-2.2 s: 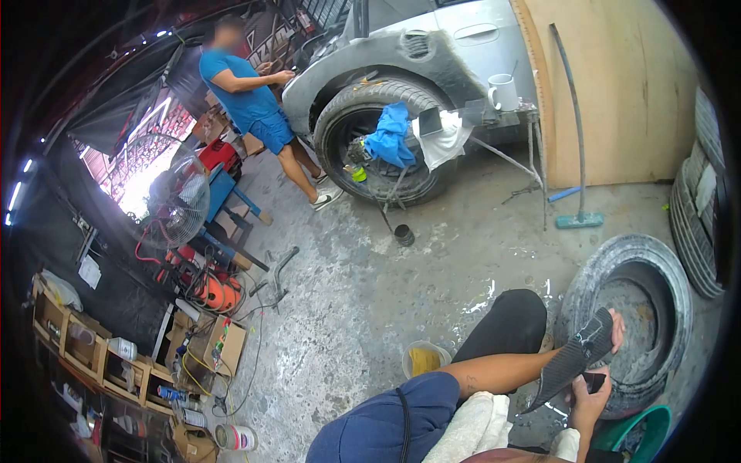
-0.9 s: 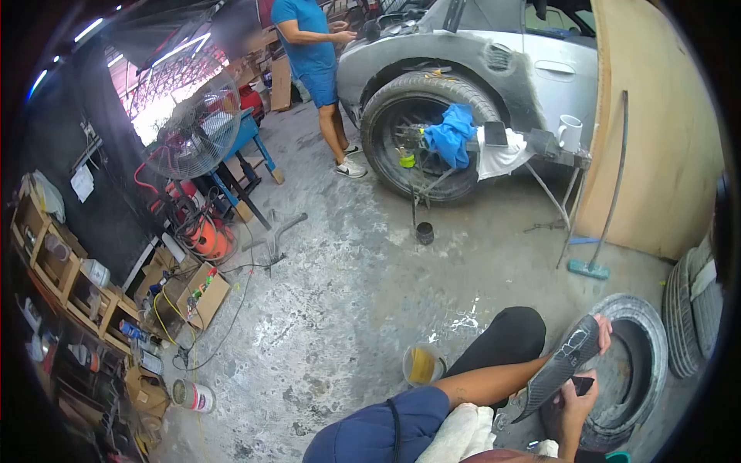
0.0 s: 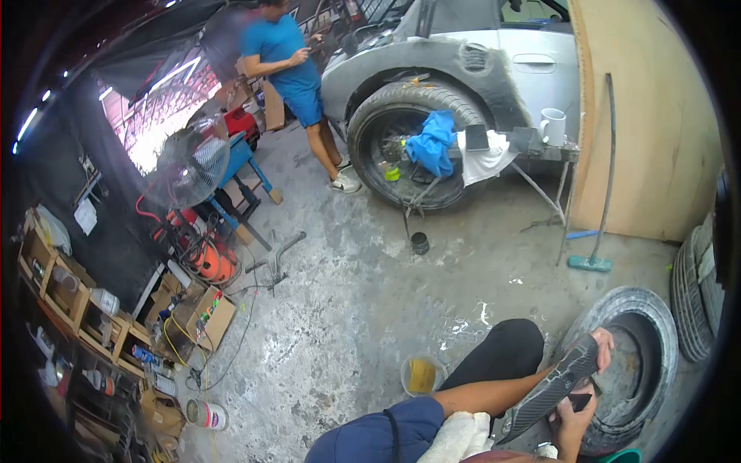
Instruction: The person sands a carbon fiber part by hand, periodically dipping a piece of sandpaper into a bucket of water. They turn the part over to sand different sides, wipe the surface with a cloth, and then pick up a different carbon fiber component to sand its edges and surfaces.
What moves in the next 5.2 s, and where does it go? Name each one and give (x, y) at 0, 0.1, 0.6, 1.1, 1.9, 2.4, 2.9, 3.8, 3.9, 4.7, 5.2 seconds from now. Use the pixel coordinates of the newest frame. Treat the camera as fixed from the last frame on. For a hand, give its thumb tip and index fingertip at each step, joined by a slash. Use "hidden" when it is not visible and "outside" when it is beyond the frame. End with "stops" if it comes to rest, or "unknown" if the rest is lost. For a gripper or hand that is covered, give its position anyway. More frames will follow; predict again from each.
black carbon fiber cover: (551, 388) (552, 382) (547, 318) (405, 286) (177, 205) (208, 145) (251, 60) (266, 57) (263, 60) (248, 97) (236, 89)
folded dark sandpaper piece: (578, 402) (590, 408) (593, 429) (536, 300) (371, 100) (380, 75) (386, 97) (393, 115) (391, 110) (303, 70) (258, 57)
left hand: (596, 328)/(592, 361) (597, 324)/(594, 360) (568, 292)/(574, 306) (231, 279)/(242, 276) (184, 197)/(188, 199) (210, 141)/(211, 143) (294, 53)/(294, 55) (312, 53)/(308, 54) (312, 53)/(309, 55) (268, 86)/(267, 87) (257, 76)/(255, 76)
right hand: (565, 395)/(575, 391) (578, 402)/(587, 400) (582, 421)/(587, 418) unknown

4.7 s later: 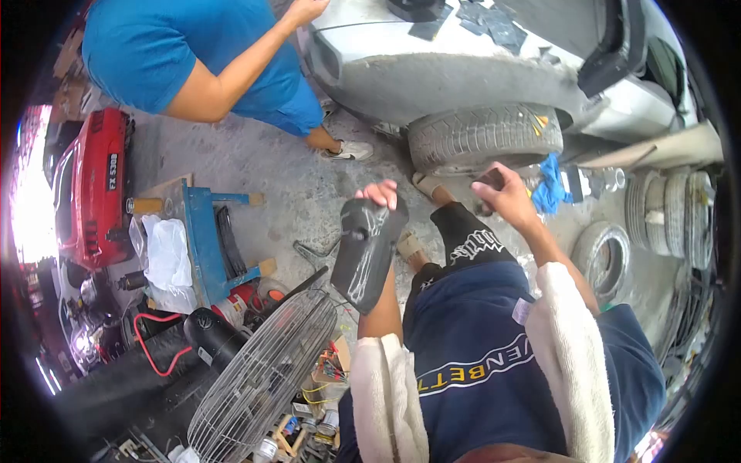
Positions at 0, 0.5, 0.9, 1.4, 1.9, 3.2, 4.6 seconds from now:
black carbon fiber cover: (368, 251) (412, 300) (522, 344) (533, 326) (580, 375) (671, 299) (651, 326)
folded dark sandpaper piece: (491, 181) (516, 275) (565, 316) (550, 349) (586, 411) (680, 334) (662, 317)
left hand: (361, 185)/(381, 201) (416, 236)/(423, 245) (546, 269)/(559, 289) (572, 295)/(569, 317) (597, 372)/(602, 375) (680, 289)/(682, 297) (654, 310)/(652, 307)
right hand: (475, 183)/(481, 182) (496, 276)/(504, 273) (553, 321)/(557, 314) (544, 351)/(555, 343) (587, 408)/(591, 409) (681, 326)/(679, 326) (661, 320)/(660, 316)

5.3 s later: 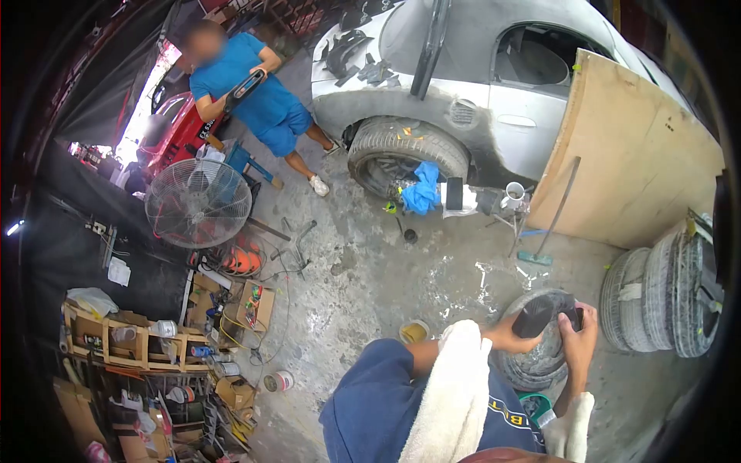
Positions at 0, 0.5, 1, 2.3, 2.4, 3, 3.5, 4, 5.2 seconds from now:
black carbon fiber cover: (537, 316) (550, 372) (555, 394) (559, 378) (558, 378) (552, 392) (550, 392) (553, 393) (558, 392)
folded dark sandpaper piece: (573, 318) (583, 362) (581, 386) (573, 390) (572, 389) (578, 389) (576, 390) (579, 388) (584, 385)
left hand: (537, 338)/(538, 331) (556, 383)/(560, 345) (543, 416)/(570, 392) (542, 400)/(575, 371) (545, 405)/(574, 370) (537, 411)/(566, 381) (534, 412)/(562, 384) (542, 410)/(571, 383) (552, 406)/(577, 380)
right hand: (563, 315)/(575, 305) (576, 351)/(576, 353) (578, 377)/(577, 373) (582, 369)/(580, 368) (581, 369)/(579, 368) (577, 380)/(574, 374) (573, 382)/(571, 377) (577, 381)/(576, 371) (582, 376)/(579, 370)

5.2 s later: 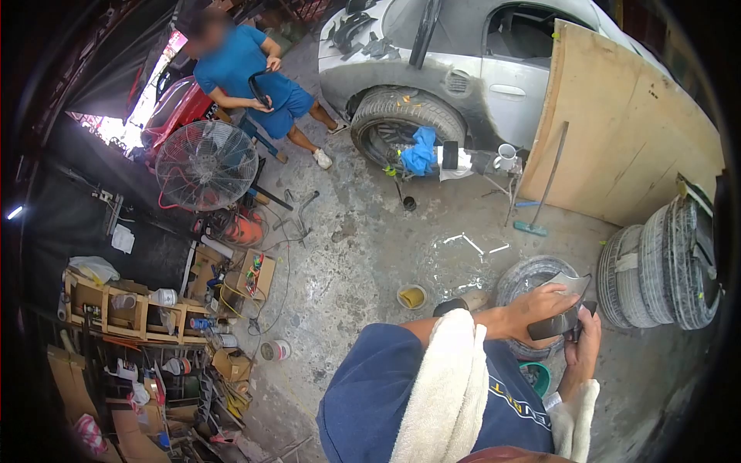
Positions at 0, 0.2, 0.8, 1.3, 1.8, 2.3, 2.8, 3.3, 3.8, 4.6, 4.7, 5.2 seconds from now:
black carbon fiber cover: (559, 309) (559, 310) (560, 309) (559, 313) (560, 318) (532, 292) (524, 324) (512, 331) (507, 331) (523, 331) (522, 324) (518, 330)
folded dark sandpaper piece: (586, 313) (585, 313) (585, 312) (583, 317) (582, 322) (549, 331) (529, 337) (519, 347) (513, 351) (524, 370) (524, 371) (514, 348)
left hand: (555, 328)/(577, 292) (553, 331)/(574, 298) (549, 331)/(573, 298) (547, 336)/(573, 301) (549, 342)/(575, 305) (514, 310)/(537, 302) (508, 330)/(516, 327) (503, 340)/(507, 337) (499, 337)/(496, 336) (512, 329)/(523, 328) (512, 320)/(524, 317) (512, 338)/(523, 340)
right hand: (582, 302)/(579, 297) (582, 305)/(579, 299) (581, 303)/(576, 298) (578, 310)/(574, 299) (577, 315)/(574, 308) (559, 322)/(554, 326) (529, 334)/(526, 332) (517, 341)/(520, 339) (513, 346)/(520, 348) (521, 365)/(528, 365) (522, 362)/(528, 366) (516, 341)/(519, 346)

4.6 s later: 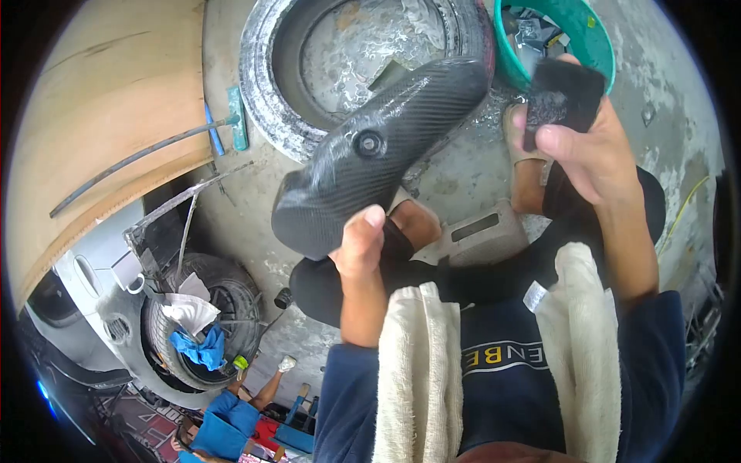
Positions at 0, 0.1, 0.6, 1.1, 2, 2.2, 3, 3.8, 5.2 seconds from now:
black carbon fiber cover: (373, 150) (361, 140) (359, 212) (375, 192) (462, 131) (409, 124) (411, 188) (354, 212) (367, 211)
folded dark sandpaper piece: (563, 102) (568, 105) (457, 203) (462, 139) (494, 83) (497, 76) (450, 123) (520, 333) (512, 191)
left hand: (370, 223)/(363, 151) (350, 200)/(335, 141) (411, 219)/(404, 178) (423, 193)/(416, 194) (478, 100)/(428, 94) (438, 140)/(412, 118) (426, 192)/(423, 185) (370, 281)/(328, 204) (429, 254)/(355, 198)
right hand: (543, 128)/(532, 76) (525, 118)/(539, 82) (426, 181)/(444, 187) (422, 145)/(432, 119) (460, 98)/(457, 63) (479, 77)/(465, 56) (399, 147)/(414, 105) (452, 357)/(399, 292) (512, 199)/(467, 176)

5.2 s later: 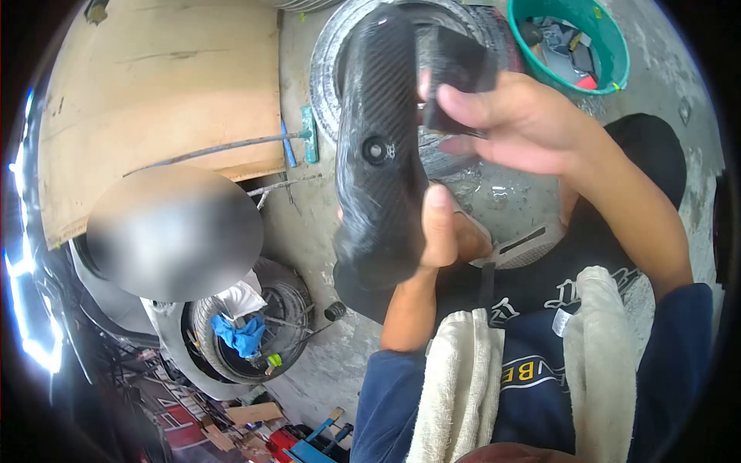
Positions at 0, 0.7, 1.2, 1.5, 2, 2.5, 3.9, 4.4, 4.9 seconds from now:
black carbon fiber cover: (380, 145) (429, 96) (480, 94) (456, 72) (475, 63) (470, 61) hidden hidden hidden
folded dark sandpaper piece: (460, 83) (492, 16) outside (542, 110) (516, 94) (525, 75) hidden hidden (427, 24)
left hand: (434, 187)/(373, 140) (431, 179)/(429, 85) (408, 99)/(499, 48) (387, 75)/(462, 24) (462, 57)/(468, 46) (477, 75)/(469, 55) unknown
right hand: (454, 83)/(425, 81) (475, 12)/(447, 11) outside (510, 106)/(499, 76) (491, 95)/(496, 72) (494, 99)/(490, 67) unknown

